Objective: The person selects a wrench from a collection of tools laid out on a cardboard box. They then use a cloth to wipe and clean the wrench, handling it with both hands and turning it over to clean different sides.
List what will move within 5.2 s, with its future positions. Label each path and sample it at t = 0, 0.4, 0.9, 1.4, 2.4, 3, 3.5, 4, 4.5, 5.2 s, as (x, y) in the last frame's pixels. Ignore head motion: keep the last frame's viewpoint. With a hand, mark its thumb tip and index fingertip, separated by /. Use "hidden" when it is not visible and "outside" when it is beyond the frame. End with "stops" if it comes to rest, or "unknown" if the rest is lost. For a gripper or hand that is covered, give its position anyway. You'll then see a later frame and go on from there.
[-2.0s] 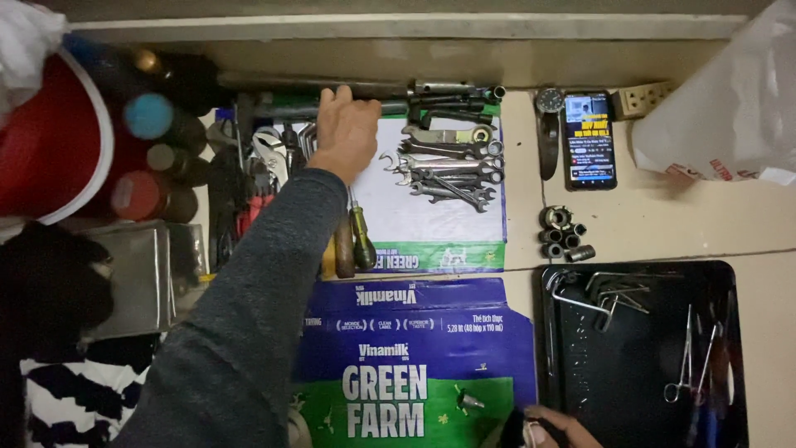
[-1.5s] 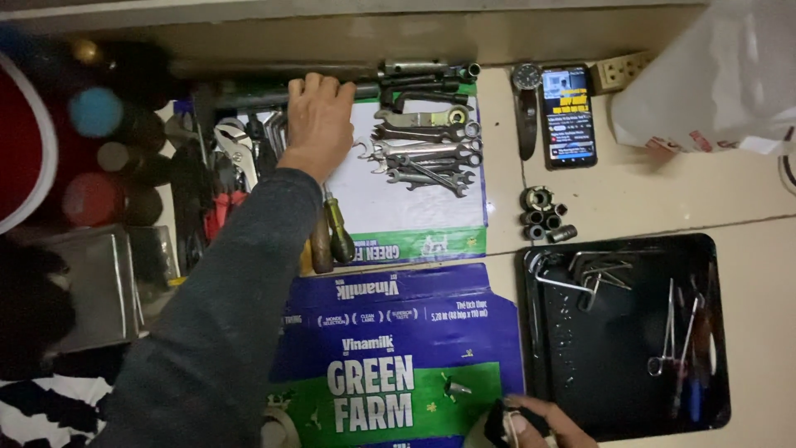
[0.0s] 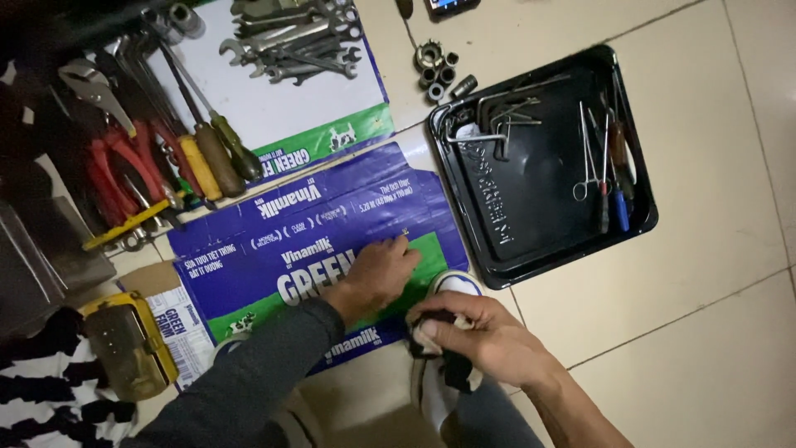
black and white striped rag: (445, 348) (441, 266) (358, 288) (358, 306) (341, 294) (341, 322) (314, 338) (343, 335) outside hidden
small silver socket: (404, 236) (343, 266) (335, 287) (332, 290) (297, 309) (314, 308) (296, 321) (308, 294) outside hidden
left hand: (401, 264)/(406, 267) (344, 281)/(351, 261) (319, 277)/(342, 277) (328, 302)/(327, 286) (278, 294)/(305, 257) (304, 322)/(306, 310) (294, 296)/(291, 359) (293, 312)/(303, 296) unknown
right hand: (424, 326)/(410, 321) (467, 237)/(453, 230) (367, 267)/(347, 243) (340, 283)/(335, 255) (344, 280)/(340, 248) (325, 305)/(323, 286) (304, 348)/(301, 321) (324, 294)/(333, 274) unknown

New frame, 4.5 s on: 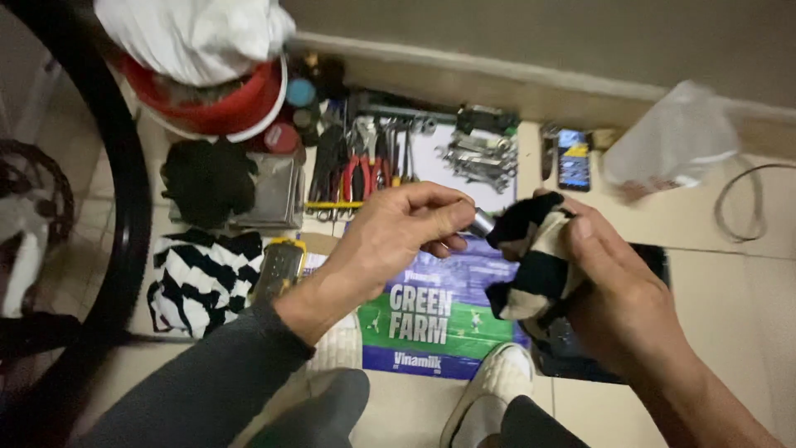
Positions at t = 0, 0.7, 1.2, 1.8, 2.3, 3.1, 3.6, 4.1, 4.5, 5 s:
black and white striped rag: (535, 259) outside outside outside outside (587, 402) outside outside outside outside
small silver socket: (480, 223) outside (519, 355) (503, 369) (502, 372) (530, 356) (545, 417) (550, 429) outside (529, 378)
left hand: (467, 216)/(475, 208) outside (486, 327)/(509, 322) (486, 306)/(514, 297) (504, 327)/(522, 343) (532, 368)/(555, 317) (535, 361)/(564, 336) outside (534, 422)/(520, 415) (506, 394)/(495, 358)
right hand: (574, 220)/(525, 202) (682, 425)/(628, 351) outside/(772, 392) (547, 396)/(565, 361) (523, 411)/(532, 401) (576, 406)/(612, 393) outside/(610, 410) (596, 422)/(564, 339) outside/(549, 435) (606, 389)/(586, 325)

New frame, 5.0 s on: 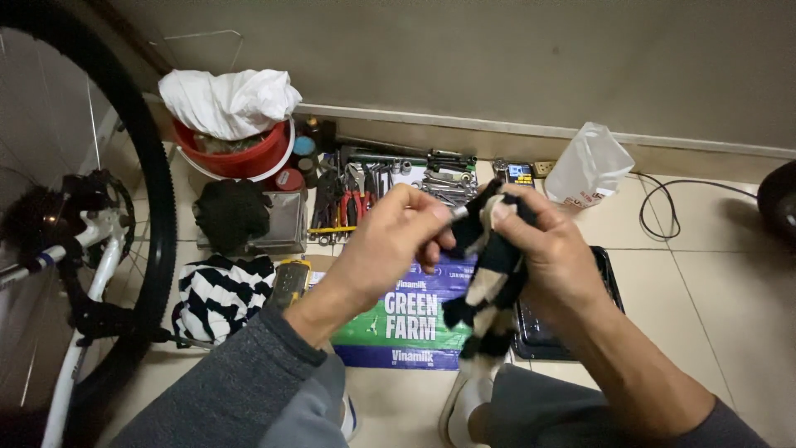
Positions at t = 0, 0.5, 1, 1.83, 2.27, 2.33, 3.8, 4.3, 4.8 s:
black and white striped rag: (490, 268) (490, 285) (499, 240) (484, 281) (496, 268) (496, 278) (505, 280) stops
small silver socket: (458, 214) (470, 228) (445, 198) (455, 219) (461, 229) (464, 229) (476, 218) stops
left hand: (444, 209)/(442, 212) (458, 227)/(459, 218) (430, 203)/(444, 192) (455, 224)/(450, 223) (453, 214)/(451, 220) (454, 212)/(450, 219) unknown
right hand: (488, 207)/(482, 192) (484, 225)/(464, 208) (528, 187)/(522, 173) (457, 254)/(456, 222) (482, 262)/(472, 208) (475, 266)/(470, 206) (492, 237)/(479, 209) stops

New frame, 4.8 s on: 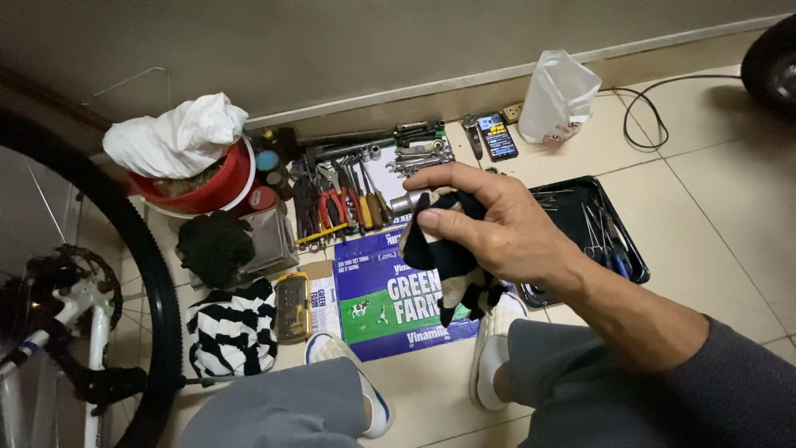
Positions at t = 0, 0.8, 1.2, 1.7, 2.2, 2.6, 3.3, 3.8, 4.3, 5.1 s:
black and white striped rag: (453, 258) (430, 278) (407, 258) (439, 277) (412, 257) (469, 227) (475, 275) hidden hidden (491, 268)
small silver socket: (404, 204) (380, 232) (366, 232) (381, 235) (380, 225) (351, 219) (370, 153) hidden hidden (388, 138)
left hand: outside (375, 243)/(389, 227) (363, 239)/(371, 225) (369, 250)/(376, 233) (370, 230)/(384, 240) (355, 224)/(352, 221) (373, 158)/(371, 154) (380, 147)/(381, 151) (373, 153)/(374, 150) (480, 182)/(487, 169)
right hand: (425, 219)/(407, 192) (404, 240)/(386, 213) (393, 239)/(379, 213) (414, 228)/(407, 206) (402, 249)/(386, 216) (449, 203)/(453, 188) (468, 262)/(466, 263) unknown

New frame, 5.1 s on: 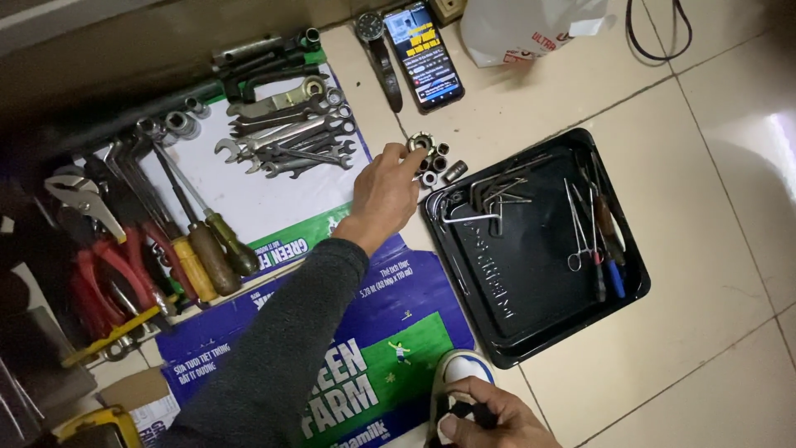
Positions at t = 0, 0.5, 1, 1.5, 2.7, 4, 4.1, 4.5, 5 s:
black and white striped rag: (460, 417) (470, 410) (471, 382) outside hidden hidden hidden hidden hidden
long dark socket: (428, 179) (433, 185) (442, 194) hidden hidden hidden hidden hidden hidden
left hand: (413, 181)/(423, 151) (445, 175)/(431, 159) (435, 190)/(430, 187) unknown
right hand: (441, 417)/(433, 404) (446, 407)/(446, 393) (511, 341)/(497, 338) unknown

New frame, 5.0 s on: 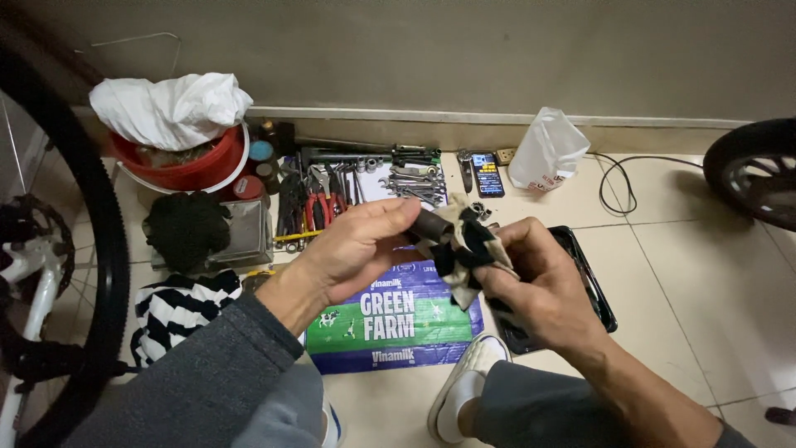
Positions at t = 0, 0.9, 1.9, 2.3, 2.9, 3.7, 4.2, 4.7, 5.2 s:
black and white striped rag: (470, 251) (496, 308) (492, 266) (497, 281) (503, 282) (503, 248) (501, 246) (489, 261) (492, 263)
long dark socket: (430, 225) (430, 280) (460, 246) (467, 238) (483, 242) (461, 215) (451, 215) (462, 228) hidden
left hand: (411, 195)/(434, 218) (421, 233)/(457, 260) (473, 231)/(477, 250) (481, 248)/(483, 239) (488, 254)/(480, 242) (439, 205)/(451, 197) (458, 239)/(452, 183) (468, 233)/(454, 227) (474, 232)/(469, 245)
right hand: (476, 276)/(488, 246) (490, 279)/(482, 260) (480, 265)/(484, 227) (483, 255)/(490, 243) (501, 258)/(511, 216) (498, 242)/(501, 207) (480, 242)/(474, 207) (481, 245)/(478, 214) (478, 269)/(494, 222)

